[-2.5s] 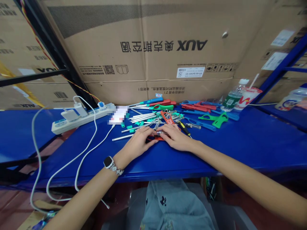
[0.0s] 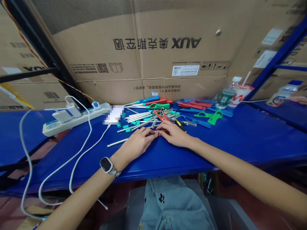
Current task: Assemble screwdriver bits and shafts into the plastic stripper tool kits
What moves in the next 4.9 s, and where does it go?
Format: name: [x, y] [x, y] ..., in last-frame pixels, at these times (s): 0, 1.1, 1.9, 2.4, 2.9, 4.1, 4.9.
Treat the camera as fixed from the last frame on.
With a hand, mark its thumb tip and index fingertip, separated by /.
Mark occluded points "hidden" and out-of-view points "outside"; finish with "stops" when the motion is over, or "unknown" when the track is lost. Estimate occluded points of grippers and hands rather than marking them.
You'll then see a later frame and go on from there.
silver metal shaft: [118, 142] [118, 142] [118, 142] [118, 144] [114, 148] [144, 132] [120, 138]
left hand: [153, 139]/[160, 136] [159, 131]/[159, 129] [159, 138]/[160, 130] [159, 137]/[160, 133] [159, 138]/[160, 133] [141, 133]/[150, 131] [157, 138]/[159, 132]
right hand: [160, 131]/[156, 132] [163, 127]/[162, 129] [163, 127]/[161, 129] [163, 131]/[163, 133] [164, 132]/[165, 135] [165, 133]/[162, 133] [166, 133]/[163, 132]

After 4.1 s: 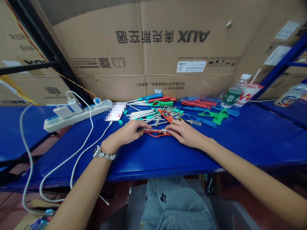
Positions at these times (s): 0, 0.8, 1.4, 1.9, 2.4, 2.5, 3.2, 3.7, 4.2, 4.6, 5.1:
red plastic handle shell with inner mechanism: [162, 133] [165, 133] [165, 132] [164, 132] [162, 131] [162, 132] [155, 133] stops
silver metal shaft: [146, 130] [123, 135] [123, 138] [119, 143] [131, 138] [133, 137] [147, 130] hidden hidden hidden hidden
left hand: [143, 131]/[153, 130] [160, 136]/[162, 130] [160, 136]/[162, 130] [159, 136]/[162, 131] [157, 136]/[159, 127] [153, 135]/[157, 129] [147, 130]/[154, 131] [147, 132]/[151, 135] [147, 132]/[151, 135] [146, 134]/[149, 136] [145, 135]/[151, 135]
right hand: [169, 131]/[164, 132] [170, 131]/[166, 130] [171, 130]/[166, 130] [169, 134]/[165, 130] [169, 135]/[163, 130] [169, 136]/[163, 129] [157, 132]/[155, 131] [159, 131]/[158, 135] [160, 131]/[160, 134] [159, 131]/[160, 136] [160, 140]/[159, 136]

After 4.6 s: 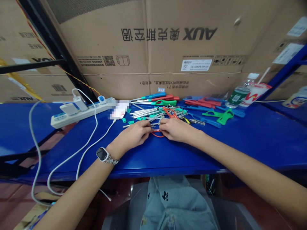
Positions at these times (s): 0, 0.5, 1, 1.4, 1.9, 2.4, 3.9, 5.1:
red plastic handle shell with inner mechanism: [159, 133] [160, 133] [159, 132] [159, 133] [159, 133] [163, 132] [168, 132] [168, 132]
red plastic handle cover shell: [170, 113] [170, 113] [170, 113] [170, 113] [170, 113] [170, 113] [171, 112] [184, 124]
left hand: [149, 132]/[153, 134] [148, 133]/[154, 134] [148, 131]/[154, 131] [148, 134]/[152, 134] [150, 133]/[153, 129] [148, 119]/[150, 121] [148, 114]/[150, 116] [148, 117]/[150, 119]
right hand: [163, 130]/[164, 134] [163, 138]/[162, 135] [162, 138]/[160, 133] [162, 137]/[160, 133] [161, 137]/[158, 132] [165, 129]/[161, 127] [169, 118]/[166, 120] [158, 112]/[161, 116]

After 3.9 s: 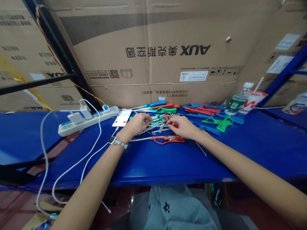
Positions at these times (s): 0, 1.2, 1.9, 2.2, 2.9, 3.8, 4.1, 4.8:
red plastic handle cover shell: [171, 121] [183, 133] stops
small green plastic trigger piece: hidden hidden hidden hidden hidden [159, 117] [161, 126] [161, 128]
left hand: [149, 122]/[151, 124] [149, 125]/[151, 127] [153, 125]/[153, 127] [151, 124]/[153, 126] [162, 120]/[163, 122] [160, 117]/[159, 120] [161, 124]/[158, 127] [161, 128]/[161, 128]
right hand: [170, 126]/[167, 127] [159, 120]/[162, 123] [165, 122]/[165, 121] [168, 121]/[166, 122] [170, 123]/[169, 122] [172, 124]/[169, 120] [163, 127]/[160, 126] [163, 126]/[164, 127]

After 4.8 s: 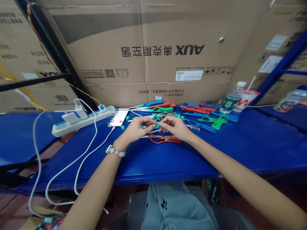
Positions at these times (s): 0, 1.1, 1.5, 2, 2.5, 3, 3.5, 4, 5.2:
red plastic handle shell with inner mechanism: [165, 139] [165, 139] [165, 139] [165, 139] [161, 140] [161, 140] [160, 140] [159, 141] [157, 140]
small green plastic trigger piece: [157, 127] [157, 127] [156, 128] [157, 133] [155, 137] [157, 138] [159, 139] [159, 139] [156, 136]
left hand: [157, 126]/[157, 127] [159, 130]/[160, 126] [157, 126]/[158, 128] [158, 134]/[158, 132] [153, 137]/[153, 137] [152, 136]/[155, 138] [155, 137]/[156, 136] [155, 138]/[154, 137] [153, 140]/[154, 144]
right hand: [158, 125]/[160, 126] [158, 125]/[161, 125] [157, 131]/[159, 128] [158, 134]/[160, 134] [162, 136]/[161, 129] [163, 137]/[160, 130] [163, 137]/[160, 130] [162, 136]/[160, 137] [160, 136]/[160, 139]

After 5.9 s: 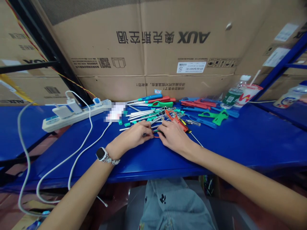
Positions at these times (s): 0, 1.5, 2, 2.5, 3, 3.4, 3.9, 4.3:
red plastic handle shell with inner mechanism: [156, 135] [156, 134] [161, 133] [169, 131] [165, 132] [165, 132] [165, 132] [154, 135]
red plastic handle cover shell: [176, 120] [176, 120] [176, 120] [175, 116] [175, 114] [162, 123] [161, 127] [154, 130]
left hand: [152, 136]/[152, 140] [149, 133]/[152, 134] [159, 137]/[161, 128] [161, 130]/[162, 124] [152, 122]/[160, 123] [155, 118]/[153, 115] [146, 131]/[145, 129] [141, 132]/[144, 133]
right hand: [159, 132]/[158, 134] [158, 135]/[155, 131] [167, 130]/[160, 126] [175, 119]/[177, 115] [176, 115]/[177, 116] [165, 125]/[157, 120] [162, 133]/[157, 122] [157, 135]/[154, 128]

